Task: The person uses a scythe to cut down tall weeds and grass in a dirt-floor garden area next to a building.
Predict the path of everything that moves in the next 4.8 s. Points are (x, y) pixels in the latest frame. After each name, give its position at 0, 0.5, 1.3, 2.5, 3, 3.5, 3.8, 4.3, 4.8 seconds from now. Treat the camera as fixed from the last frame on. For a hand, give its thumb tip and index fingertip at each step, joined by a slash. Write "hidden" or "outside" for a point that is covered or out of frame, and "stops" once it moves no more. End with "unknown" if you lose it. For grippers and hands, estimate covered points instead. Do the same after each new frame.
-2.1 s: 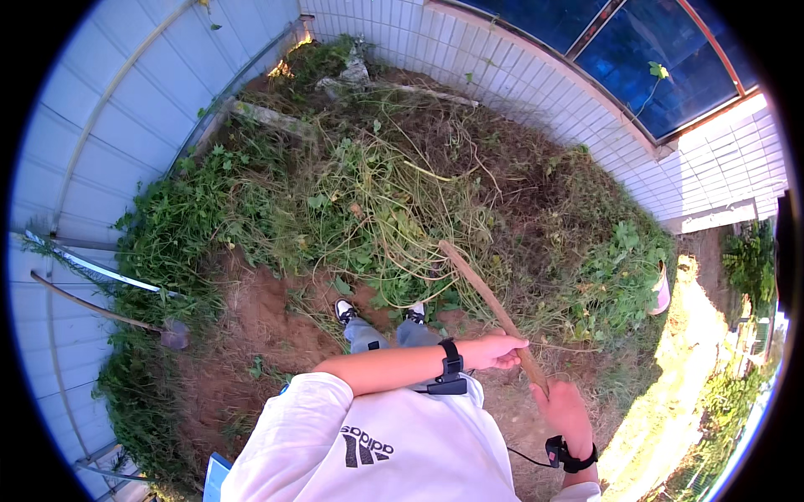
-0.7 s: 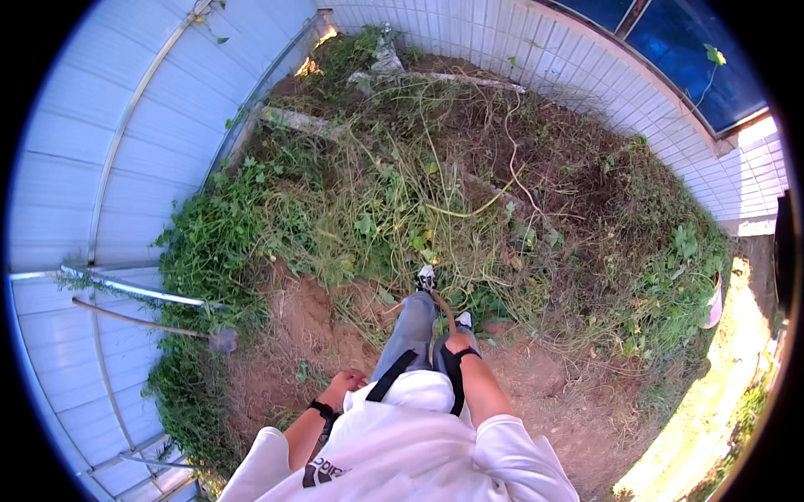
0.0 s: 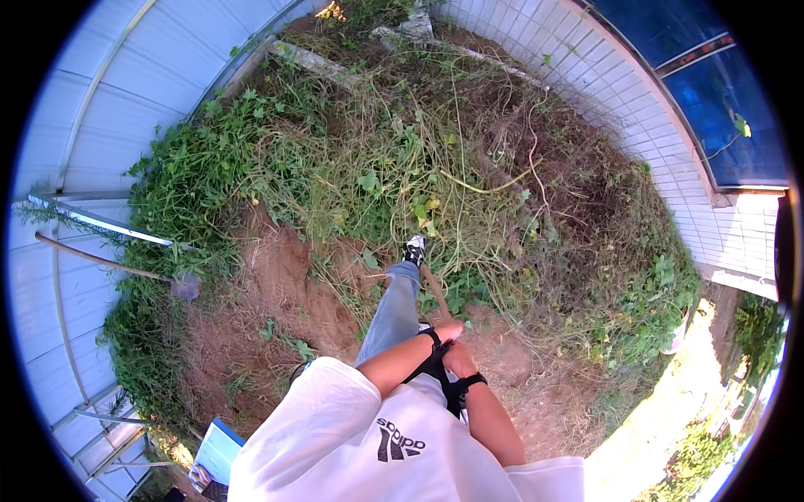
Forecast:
wooden-handled scythe: (437, 292) (483, 347) (538, 367) (451, 346) (451, 359) (463, 350) (460, 358) (526, 352) (547, 286)
left hand: (462, 321)/(459, 330) (501, 400)/(502, 402) (570, 416)/(564, 427) (449, 394)/(450, 403) (377, 360)/(385, 364) (446, 338)/(449, 347) (469, 364)/(464, 370) (540, 384)/(538, 380) (541, 376)/(539, 373)
right hand: (445, 354)/(447, 350) (487, 450)/(497, 453) (554, 490)/(566, 493) (436, 400)/(433, 402) (436, 390)/(440, 398) (463, 399)/(475, 408) (468, 423)/(479, 425) (518, 470)/(530, 473) (467, 440)/(467, 441)

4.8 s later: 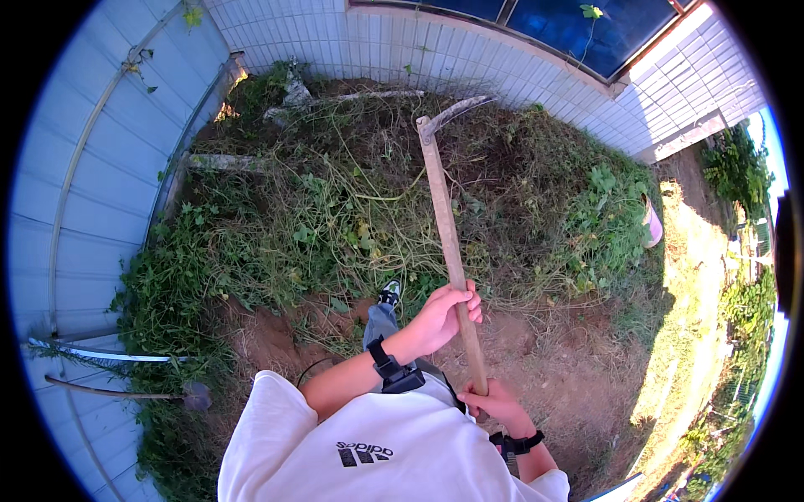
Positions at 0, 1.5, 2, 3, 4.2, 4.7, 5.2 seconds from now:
wooden-handled scythe: (445, 226) (487, 212) (473, 243) (492, 267) (340, 142) (364, 124) (365, 149)
left hand: (473, 292)/(471, 291) (479, 369)/(458, 374) (477, 389)/(457, 398) (471, 401)/(454, 412) (341, 297)/(349, 286) (357, 268)/(348, 251) (360, 271)/(376, 267)
right hand: (464, 395)/(466, 398) (615, 369)/(613, 362) (692, 433)/(689, 417) (700, 421)/(687, 398) (362, 322)/(371, 306) (368, 308)/(381, 322) (379, 329)/(386, 348)

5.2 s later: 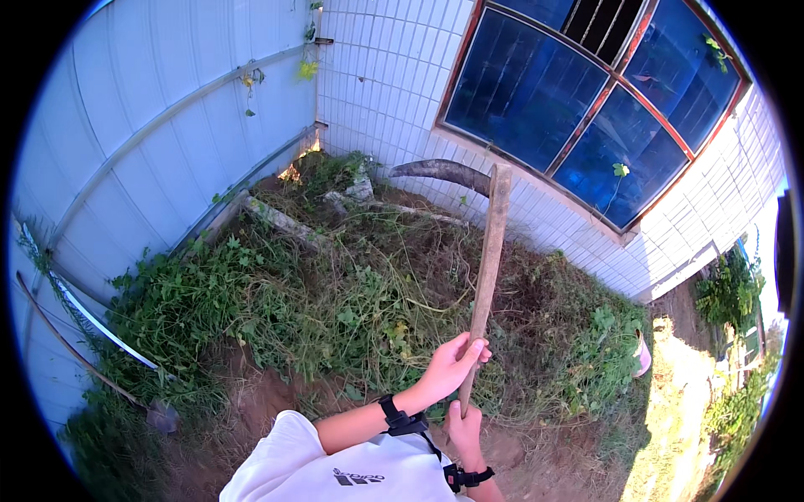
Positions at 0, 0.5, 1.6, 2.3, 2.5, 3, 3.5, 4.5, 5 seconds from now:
wooden-handled scythe: (490, 266) (493, 270) (447, 343) (539, 340) (613, 318) (655, 361) (587, 307) (548, 251) (586, 392)
left hand: (482, 346)/(486, 347) (472, 359)/(481, 353) (467, 388)/(487, 406) (511, 387)/(517, 392) (474, 391)/(479, 396) (477, 384)/(479, 387) (479, 389)/(481, 392) (483, 383)/(485, 386) (471, 390)/(475, 392)
right hand: (452, 401)/(451, 419) (460, 405)/(452, 425) (465, 478)/(473, 478) (541, 426)/(543, 434) (582, 395)/(581, 405) (648, 352)/(644, 355) (614, 334)/(607, 333) (592, 309)/(596, 310) (579, 367)/(579, 365)

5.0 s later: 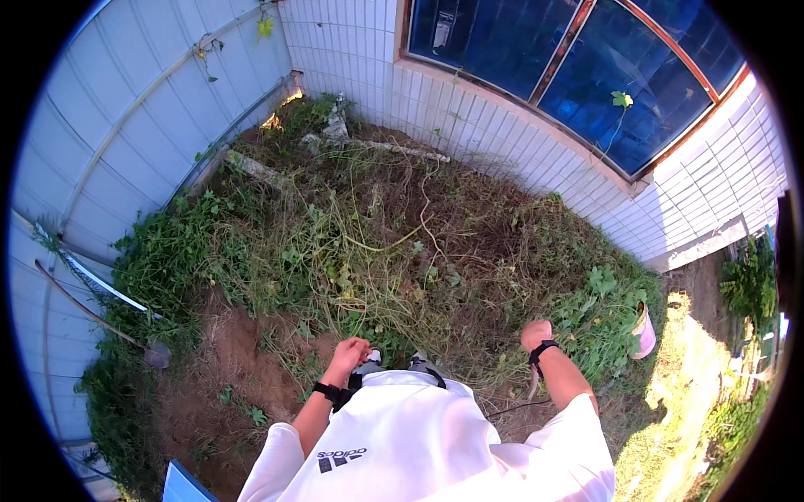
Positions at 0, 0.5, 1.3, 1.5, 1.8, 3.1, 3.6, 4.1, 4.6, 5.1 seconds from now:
wooden-handled scythe: (534, 374) (511, 242) (504, 219) (490, 219) (408, 293) (479, 265) (506, 105) (392, 184) (396, 190) (386, 274)
left hand: (363, 342)/(370, 345) (375, 338)/(380, 340) (332, 385)/(338, 386) (323, 412)/(330, 411) (318, 406)/(324, 407) (300, 362)/(306, 364) (291, 396)/(296, 397) (286, 360)/(286, 361) (313, 299)/(315, 302) (326, 317)/(331, 318)
right hand: (529, 339)/(532, 336) (570, 317)/(583, 319) (481, 284)/(482, 295) (465, 267)/(465, 276) (408, 350)/(411, 356) (465, 322)/(470, 335) (464, 158)/(472, 165) (387, 213)/(388, 213) (387, 236)/(390, 252) (374, 341)/(367, 353)

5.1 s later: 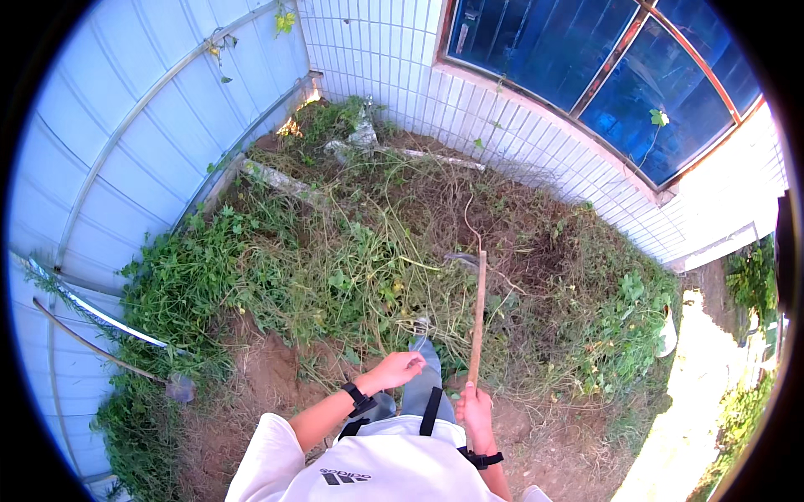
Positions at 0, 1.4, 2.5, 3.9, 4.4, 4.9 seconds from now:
wooden-handled scythe: (479, 314) (500, 159) (523, 173) (464, 238) (465, 243) (502, 322)
left hand: (421, 366)/(423, 364) (322, 427)/(321, 430) (336, 370)/(338, 372) (363, 386)/(365, 389) (374, 369)/(377, 369) (387, 362)/(391, 365)
right hand: (471, 384)/(463, 395) (471, 184)/(473, 194) (510, 234)/(512, 245) (458, 265)/(456, 271) (448, 269)/(447, 273) (510, 382)/(511, 393)

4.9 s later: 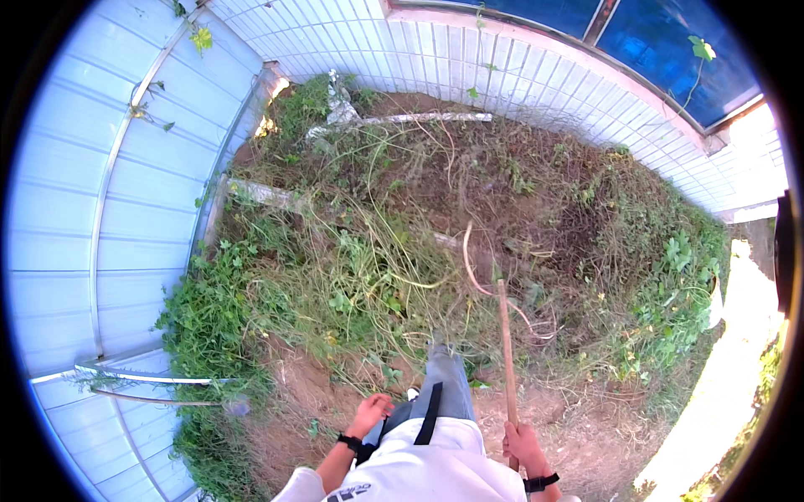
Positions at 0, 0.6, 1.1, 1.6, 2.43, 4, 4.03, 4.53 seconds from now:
wooden-handled scythe: (507, 351) (574, 468) (718, 325) (480, 281) (543, 403) (724, 390) (731, 393) (769, 279)
left hand: (384, 400)/(390, 400) (387, 421)/(391, 421) (365, 448)/(367, 448) (372, 459)/(376, 459) (401, 446)/(406, 447) (492, 456)/(495, 454) (490, 457)/(493, 456) (512, 468)/(518, 466)
right hand: (508, 424)/(507, 436) (556, 486)/(547, 493) (665, 351)/(662, 353) (464, 340)/(475, 337) (541, 469)/(549, 472) (690, 414)/(683, 418) (698, 413)/(693, 415) (720, 272)/(722, 278)

